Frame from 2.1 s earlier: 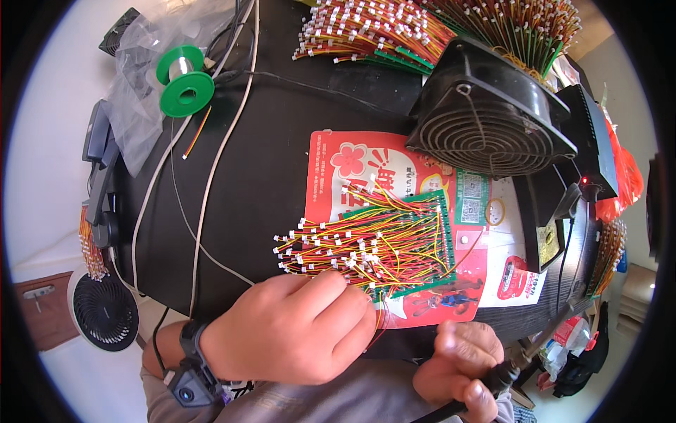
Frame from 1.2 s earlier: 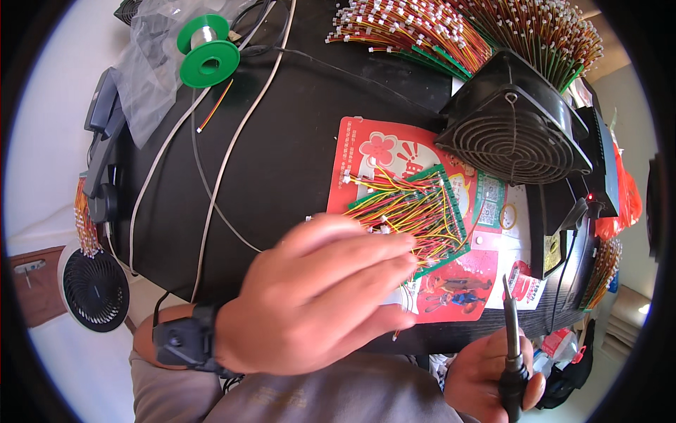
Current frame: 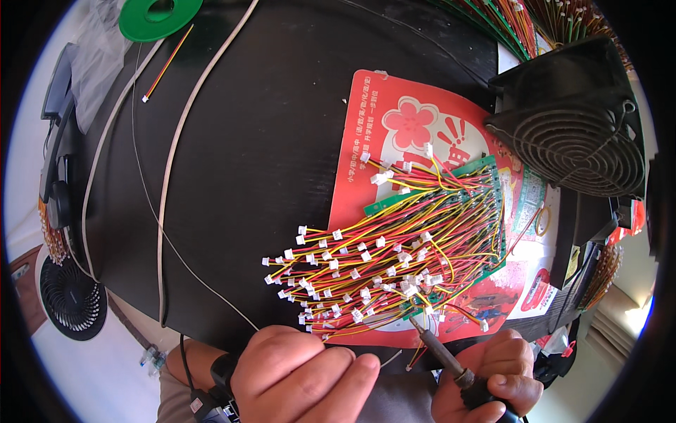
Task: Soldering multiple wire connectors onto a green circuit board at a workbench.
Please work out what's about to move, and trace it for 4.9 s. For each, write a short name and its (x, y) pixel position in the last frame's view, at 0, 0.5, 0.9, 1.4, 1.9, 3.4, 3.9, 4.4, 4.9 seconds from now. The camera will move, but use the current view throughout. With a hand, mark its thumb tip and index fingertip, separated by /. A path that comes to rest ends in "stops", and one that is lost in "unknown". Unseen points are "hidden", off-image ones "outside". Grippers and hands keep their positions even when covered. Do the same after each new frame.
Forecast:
black-handled soldering iron: (469, 385) (464, 374) (464, 374) (462, 372) (477, 386) (473, 389) stops
thin silver solder wire: (162, 231) (155, 249) (156, 252) (157, 253) (161, 242) (160, 234) stops
left hand: (367, 354)/(377, 354) (355, 332)/(385, 319) (358, 336)/(386, 325) (358, 330)/(389, 321) (369, 363)/(383, 359) (360, 327)/(370, 312) (352, 319)/(359, 315) (349, 322)/(359, 318) (352, 324)/(368, 312)
right hand: outside/(502, 377) (490, 416)/(497, 365) (492, 409)/(498, 367) (495, 409)/(496, 366) outside/(509, 379) (501, 422)/(508, 381) stops

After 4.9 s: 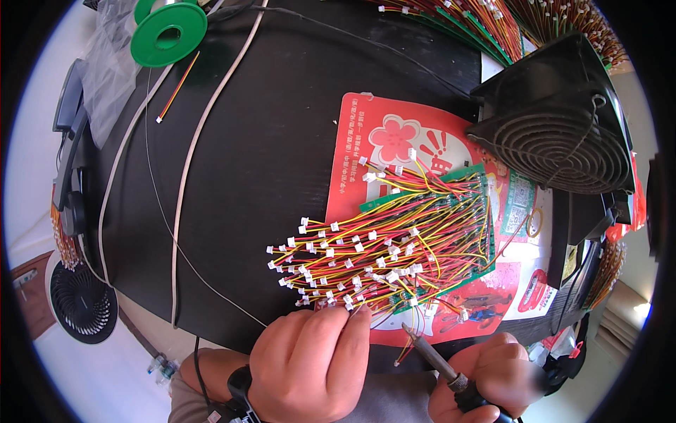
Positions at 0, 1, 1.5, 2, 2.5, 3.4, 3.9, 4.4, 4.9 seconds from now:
black-handled soldering iron: (463, 388) (463, 390) (464, 373) (464, 362) (464, 362) (472, 369) (465, 361) (459, 363) (466, 374)
thin silver solder wire: (175, 241) (178, 236) (179, 229) (180, 228) (181, 229) hidden hidden (182, 230) (181, 230)
left hand: (350, 325)/(363, 312) (354, 321)/(372, 303) (379, 321)/(395, 309) stops
right hand: (489, 422)/(500, 380) outside/(498, 383) (494, 406)/(501, 366) (496, 394)/(499, 355) (496, 390)/(499, 352) (507, 407)/(509, 360) (495, 393)/(502, 353) (483, 386)/(490, 356) (486, 404)/(498, 368)

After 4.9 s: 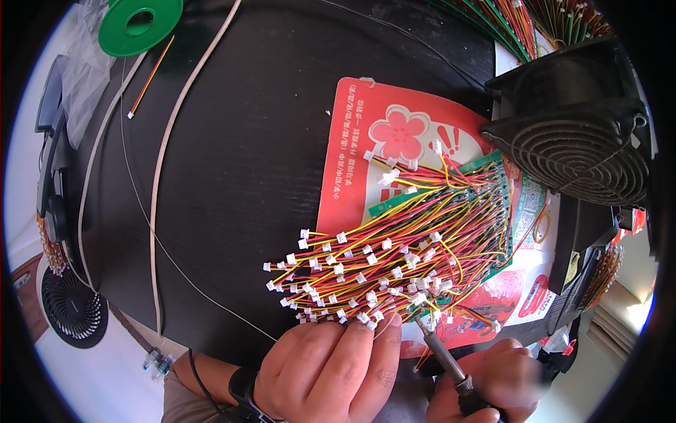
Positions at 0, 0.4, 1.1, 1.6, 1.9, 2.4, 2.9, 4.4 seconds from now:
black-handled soldering iron: (467, 390) (467, 389) (470, 389) (467, 385) (468, 385) (464, 383) (466, 377) (492, 417)
thin silver solder wire: (156, 240) (154, 241) (172, 257) (172, 241) (170, 247) (180, 243) (172, 242) (140, 246)
left hand: (385, 336)/(397, 323) (382, 338)/(395, 326) (382, 395)/outside (373, 357)/(391, 360) (372, 355)/(388, 351) (404, 348)/(405, 340) (371, 330)/(383, 337) (292, 359)/(300, 360)
right hand: (487, 421)/(500, 384) (493, 420)/(505, 384) (496, 416)/(507, 384) (497, 415)/(502, 381) (498, 416)/(503, 379) (478, 419)/(496, 376) (490, 401)/(502, 369) outside/(516, 403)

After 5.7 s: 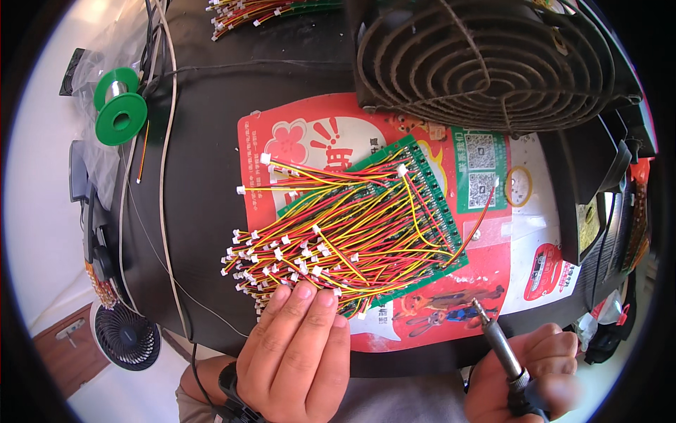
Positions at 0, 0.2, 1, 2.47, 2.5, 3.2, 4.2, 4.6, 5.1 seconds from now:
green circuit board with red and yellow connector wires: (359, 227) (359, 227) (359, 227) (359, 227) (359, 227) (362, 230) (336, 235) (347, 246) (347, 246)
black-handled soldering iron: (520, 385) (519, 383) (519, 381) (516, 380) (516, 380) (514, 382) (501, 369) (524, 387) (634, 294)
left hand: (345, 332)/(333, 314) (334, 333)/(334, 312) (358, 299)/(379, 291) (357, 309)/(376, 281) (354, 309)/(373, 280) (345, 316)/(367, 272) (355, 316)/(356, 324) (366, 327)/(364, 334) (318, 350)/(313, 343)
right hand: outside/(557, 380) outside/(556, 379) outside/(554, 375) outside/(554, 373) outside/(553, 373) outside/(553, 373) outside/(548, 370) outside/(552, 376) (631, 274)/(632, 264)

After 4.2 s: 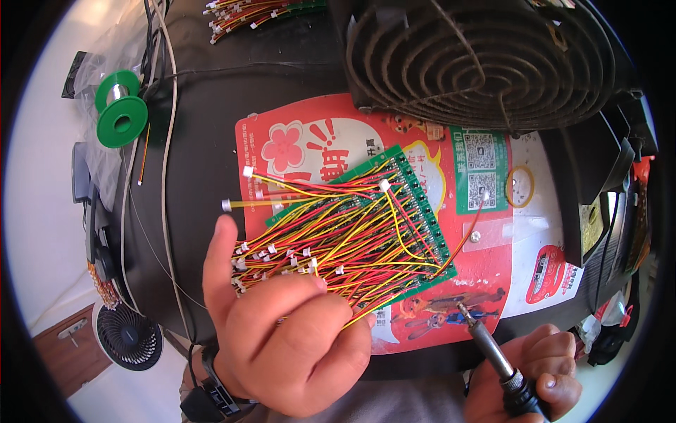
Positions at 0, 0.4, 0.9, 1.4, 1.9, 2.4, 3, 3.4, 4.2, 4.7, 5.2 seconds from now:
green circuit board with red and yellow connector wires: (346, 238) (358, 251) (358, 251) (358, 251) (365, 261) (345, 342) outside outside outside (190, 384) outside
black-handled soldering iron: (513, 385) (536, 405) hidden (643, 199) stops
left hand: (363, 323)/(365, 333) (374, 335)/(373, 344) (322, 358)/(318, 351) (337, 309)/(315, 243) (333, 299)/(306, 289) (308, 379)/(298, 384) outside outside/(251, 416) outside/(218, 364) (215, 417)/(229, 356) outside/(286, 362)

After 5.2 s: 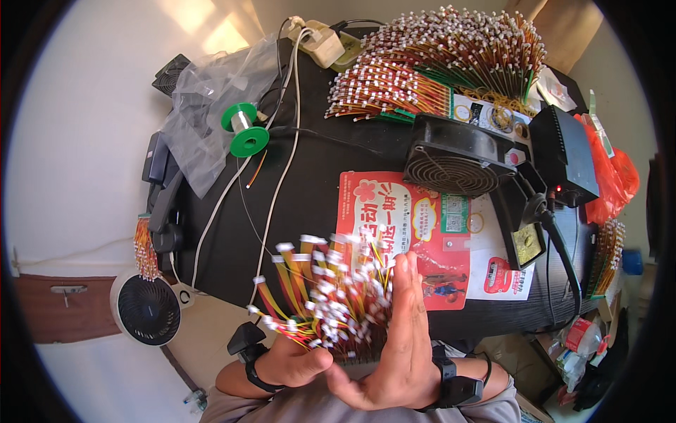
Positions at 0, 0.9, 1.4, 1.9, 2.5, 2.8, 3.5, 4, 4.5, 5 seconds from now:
green circuit board with red and yellow connector wires: (338, 307) (388, 296) (393, 293) (396, 292) (388, 297) (385, 298) stops
left hand: (322, 360)/(341, 299) (391, 345)/(374, 281) (365, 341)/(361, 287) (393, 343)/(371, 279) (375, 335)/(367, 287) (374, 339)/(367, 287) (369, 345)/(362, 286) unknown
right hand: (332, 361)/(415, 283) (381, 345)/(430, 272) (390, 330)/(453, 267) (419, 322)/(449, 275) (405, 330)/(444, 270) (405, 332)/(438, 275) (407, 334)/(435, 277) (409, 340)/(435, 276) (413, 352)/(440, 277) (414, 355)/(443, 274)

